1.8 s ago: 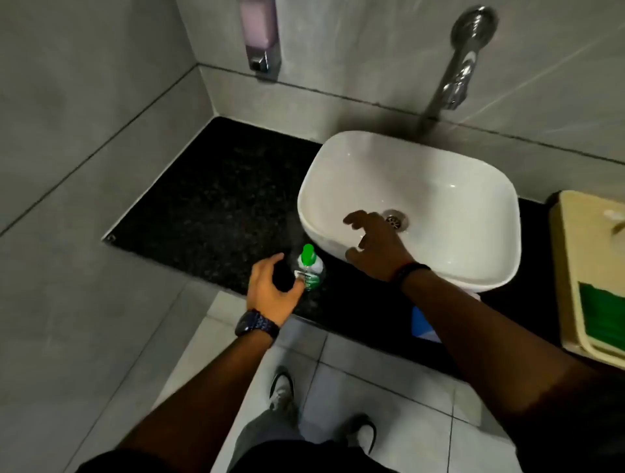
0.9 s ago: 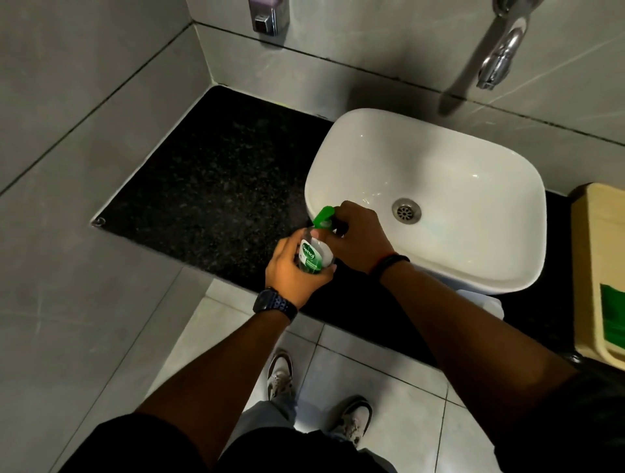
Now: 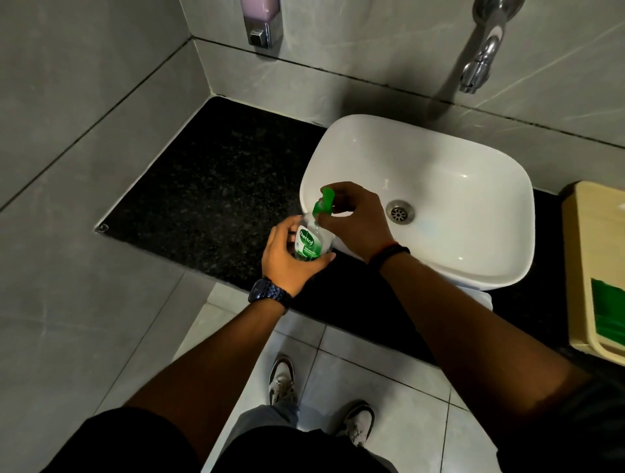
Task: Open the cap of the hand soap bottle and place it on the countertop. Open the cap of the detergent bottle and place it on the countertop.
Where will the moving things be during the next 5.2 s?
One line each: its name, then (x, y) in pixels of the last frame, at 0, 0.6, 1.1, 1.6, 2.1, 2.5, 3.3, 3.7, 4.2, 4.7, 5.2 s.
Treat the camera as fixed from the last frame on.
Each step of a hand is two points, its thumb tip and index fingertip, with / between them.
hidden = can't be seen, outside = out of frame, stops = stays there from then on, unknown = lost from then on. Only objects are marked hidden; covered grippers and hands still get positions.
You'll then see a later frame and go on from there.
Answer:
clear hand soap bottle with green label: (311, 240) (311, 241) (311, 241) (312, 238) (313, 234) (278, 237) (272, 256) stops
green pump head with tube: (324, 204) (326, 204) (324, 204) (323, 202) (339, 164) (327, 197) (315, 282) stops
blue detergent bottle: (477, 298) (477, 298) (477, 298) (477, 298) (477, 298) (477, 298) (477, 298) (477, 298) (477, 298) (462, 318) (470, 320)
left hand: (334, 257)/(305, 219) (336, 256)/(306, 219) (335, 257)/(306, 220) (337, 253)/(306, 218) (334, 253)/(303, 219) (299, 249)/(264, 227) (290, 272)/(261, 238) (294, 243)/(261, 215) (454, 295)/(448, 262) (479, 313)/(483, 291) (484, 322)/(465, 287)
right hand: (315, 216)/(320, 196) (314, 213)/(340, 185) (312, 214)/(342, 183) (314, 212)/(341, 181) (333, 177)/(366, 148) (321, 208)/(339, 180) (315, 286)/(313, 261) (321, 257)/(331, 244) (502, 313)/(510, 290) (449, 329)/(465, 287) (452, 333)/(472, 297)

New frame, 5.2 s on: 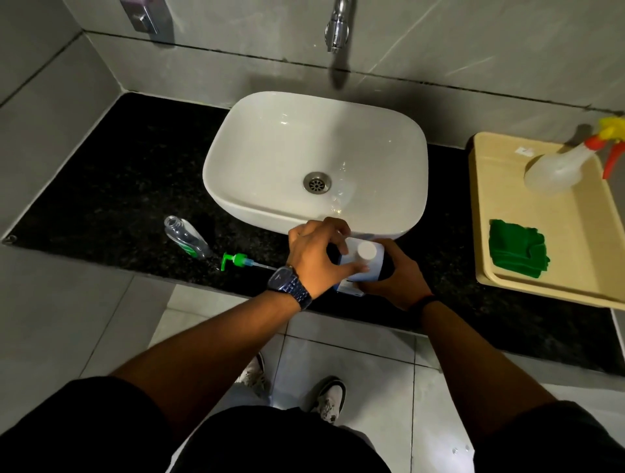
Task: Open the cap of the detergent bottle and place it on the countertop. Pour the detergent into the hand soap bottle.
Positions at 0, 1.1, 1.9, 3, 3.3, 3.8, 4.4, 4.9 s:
clear hand soap bottle with green label: (187, 239) (187, 239) (187, 239) (187, 239) (194, 231) (188, 229) (236, 135) (298, 72)
blue detergent bottle: (359, 265) (357, 265) (353, 267) (349, 265) (349, 266) (346, 268) (346, 192) (404, 1)
small white screw cap: (366, 251) (363, 249) (297, 279) (296, 288) stops
left hand: (368, 264)/(348, 235) (365, 255)/(359, 238) (296, 286)/(302, 264) (207, 243)/(157, 233) (213, 240)/(181, 226) (213, 236)/(178, 218) (262, 155)/(217, 112) (330, 101)/(272, 39)
right hand: (350, 282)/(364, 246) (350, 282)/(364, 245) (352, 284)/(366, 247) (349, 283)/(360, 244) (349, 283)/(359, 246) (345, 288)/(355, 248) (339, 199)/(365, 165) (377, 19)/outside

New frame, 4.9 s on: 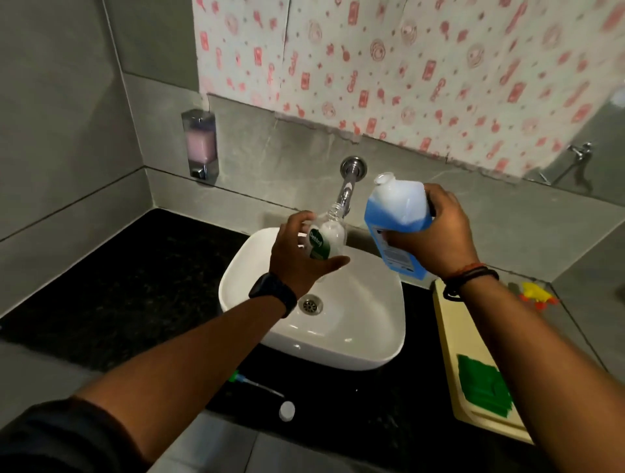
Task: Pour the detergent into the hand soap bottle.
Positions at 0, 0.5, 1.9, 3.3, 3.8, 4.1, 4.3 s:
clear hand soap bottle with green label: (325, 237) (346, 222) (358, 230) (359, 231) (358, 236) stops
blue detergent bottle: (398, 224) (404, 209) (417, 206) (418, 205) (417, 209) stops
left hand: (347, 260)/(312, 218) (368, 250)/(337, 204) (382, 255)/(349, 208) (384, 255)/(349, 209) (384, 260)/(348, 213) stops
right hand: (383, 227)/(405, 193) (387, 231)/(411, 186) (413, 239)/(430, 181) (416, 238)/(431, 177) (414, 242)/(429, 182) stops

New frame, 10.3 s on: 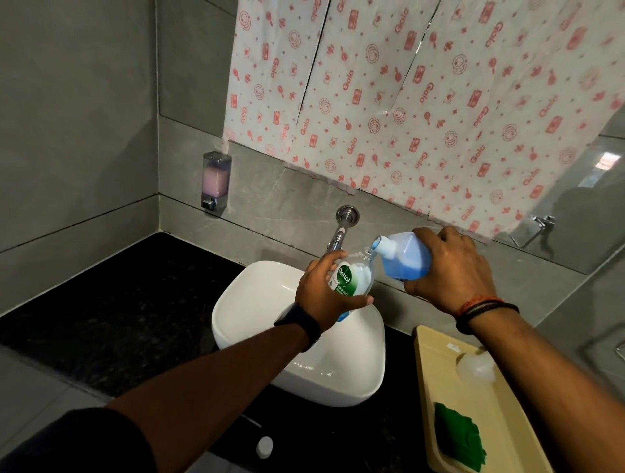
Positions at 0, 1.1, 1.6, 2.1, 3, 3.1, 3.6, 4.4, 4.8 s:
clear hand soap bottle with green label: (352, 277) (351, 275) (356, 277) (356, 275) (360, 275) (360, 275) (360, 277) (307, 289) (199, 324)
blue detergent bottle: (404, 257) (402, 255) (408, 257) (409, 256) (413, 256) (413, 256) (413, 258) (386, 304) (329, 377)
left hand: (374, 299)/(346, 256) (372, 297)/(344, 254) (377, 297)/(349, 255) (378, 295)/(349, 255) (381, 297)/(354, 255) (382, 296)/(355, 255) (380, 297)/(353, 256) (328, 304)/(297, 266) (219, 335)/(194, 305)
right hand: (401, 287)/(413, 234) (397, 284)/(411, 231) (405, 285)/(417, 235) (402, 284)/(416, 233) (406, 285)/(421, 235) (407, 285)/(421, 234) (407, 286)/(421, 235) (376, 305)/(390, 272) (323, 389)/(335, 346)

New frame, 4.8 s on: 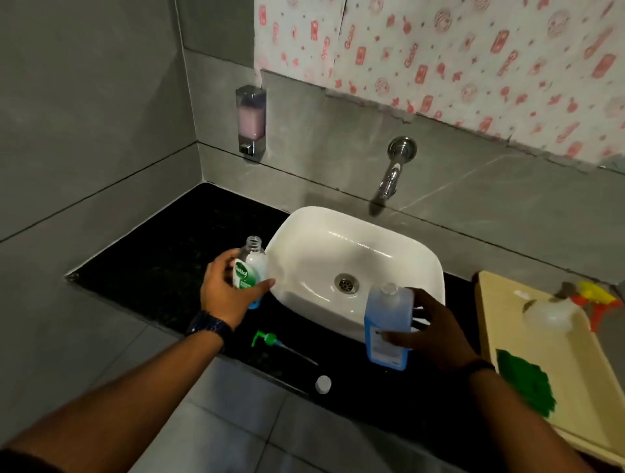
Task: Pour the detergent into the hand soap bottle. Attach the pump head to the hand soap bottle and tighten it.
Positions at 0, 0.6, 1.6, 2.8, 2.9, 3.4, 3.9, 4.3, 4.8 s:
clear hand soap bottle with green label: (250, 272) (223, 307) (221, 312) (280, 254) (288, 250) (303, 252) (304, 250) (309, 243) (306, 241)
green pump head with tube: (270, 339) (270, 339) (270, 339) (329, 139) (323, 143) (349, 130) (350, 142) (328, 184) (317, 203)
blue detergent bottle: (389, 327) (382, 365) stops
left hand: (271, 283)/(243, 254) (242, 314)/(215, 295) (241, 321)/(213, 299) (297, 273)/(269, 237) (305, 270)/(277, 234) (322, 272)/(291, 232) (321, 270)/(290, 228) (327, 263)/(297, 220) (327, 259)/(297, 215)
right hand: (382, 338)/(395, 295) (380, 384)/(388, 344) (286, 345)/(292, 331) (318, 153)/(330, 139) (316, 156)/(325, 141) (343, 144)/(355, 131) (341, 158)/(355, 141) (322, 202)/(327, 176) (311, 214)/(320, 182)

